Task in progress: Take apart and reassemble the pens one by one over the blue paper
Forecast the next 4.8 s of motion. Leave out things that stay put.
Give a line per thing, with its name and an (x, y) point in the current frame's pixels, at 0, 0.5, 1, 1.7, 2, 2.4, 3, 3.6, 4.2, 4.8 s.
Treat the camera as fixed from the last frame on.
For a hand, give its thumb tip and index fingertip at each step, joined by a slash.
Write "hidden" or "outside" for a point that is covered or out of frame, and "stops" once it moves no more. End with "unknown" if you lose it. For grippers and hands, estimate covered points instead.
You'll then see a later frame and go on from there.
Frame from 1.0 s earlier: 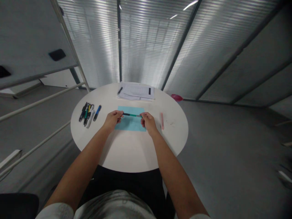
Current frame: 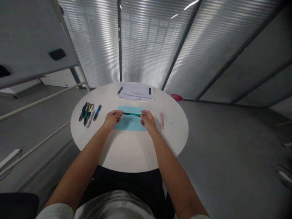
green pen barrel with black grip: (133, 114) (132, 114) (133, 114) (133, 116) (131, 116) (132, 117) (136, 113) (136, 115) (136, 116) (142, 114)
left hand: (123, 112)/(122, 114) (123, 112)/(122, 114) (124, 111)/(122, 114) (122, 110)/(121, 114) (120, 110)/(120, 112) (120, 109)/(120, 111) (127, 120)/(125, 121) (127, 119)/(125, 110) (126, 113)/(125, 114) (122, 112)/(121, 112)
right hand: (140, 115)/(141, 112) (141, 113)/(140, 114) (142, 113)/(142, 113) (140, 114)/(140, 116) (138, 115)/(138, 118) (137, 117)/(136, 119) (141, 114)/(140, 116) (141, 116)/(139, 116) (141, 116)/(140, 116) (149, 112)/(148, 113)

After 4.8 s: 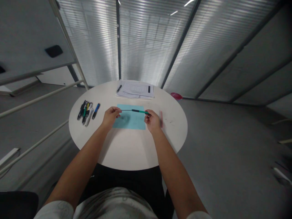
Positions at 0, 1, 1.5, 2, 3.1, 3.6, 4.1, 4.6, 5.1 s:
thin ink refill: (126, 110) (124, 111) (125, 113) (125, 114) (125, 113) (124, 113) (124, 112) (125, 112) (130, 114)
left hand: (121, 111)/(120, 110) (119, 111)/(120, 111) (121, 113)/(122, 113) (122, 114)/(122, 113) (121, 114)/(122, 113) (121, 113)/(122, 113) (120, 112)/(121, 112) (121, 112)/(121, 112) (126, 113)/(126, 113)
right hand: (148, 111)/(148, 111) (149, 110)/(148, 114) (150, 110)/(148, 114) (150, 110)/(149, 114) (151, 110)/(149, 114) (155, 109)/(151, 113) (142, 116)/(140, 113) (139, 119)/(137, 116) (136, 117)/(135, 115)

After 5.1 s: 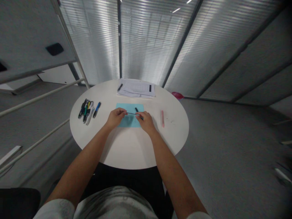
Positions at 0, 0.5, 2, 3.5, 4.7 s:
left hand: (126, 113)/(126, 112) (121, 110)/(121, 110) (115, 115)/(116, 113) stops
right hand: (136, 116)/(135, 114) (141, 114)/(140, 115) (148, 115)/(147, 113) (139, 118)/(137, 116) (146, 115)/(147, 105)

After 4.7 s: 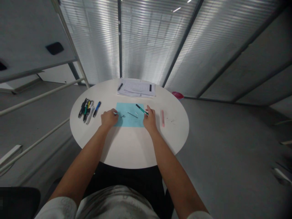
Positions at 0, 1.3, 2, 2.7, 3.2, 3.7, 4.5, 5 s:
green pen barrel with black grip: (142, 110) (139, 116) (137, 118) (143, 114) (142, 115) (141, 116) stops
left hand: (116, 115)/(117, 113) (117, 115)/(117, 113) (116, 115)/(117, 113) (117, 115)/(117, 113) (126, 114)/(128, 113) (133, 119)/(133, 119) (130, 115)/(130, 115) (128, 113)/(129, 113)
right hand: (147, 115)/(147, 105) (141, 118)/(137, 114) (141, 119)/(136, 115) (144, 115)/(140, 113) (138, 114)/(137, 112) (136, 115)/(134, 115) (134, 116)/(134, 113) (136, 117)/(136, 113)

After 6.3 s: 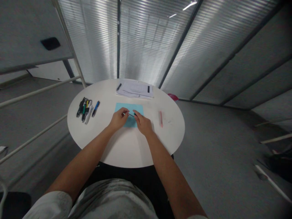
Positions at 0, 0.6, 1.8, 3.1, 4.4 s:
left hand: (129, 113)/(129, 112) (130, 113)/(130, 112) (132, 115)/(132, 117) (126, 119)/(126, 115) (132, 114)/(132, 117)
right hand: (136, 117)/(134, 111) (132, 120)/(129, 117) (133, 119)/(132, 116) (137, 117)/(137, 115) (134, 117)/(134, 115)

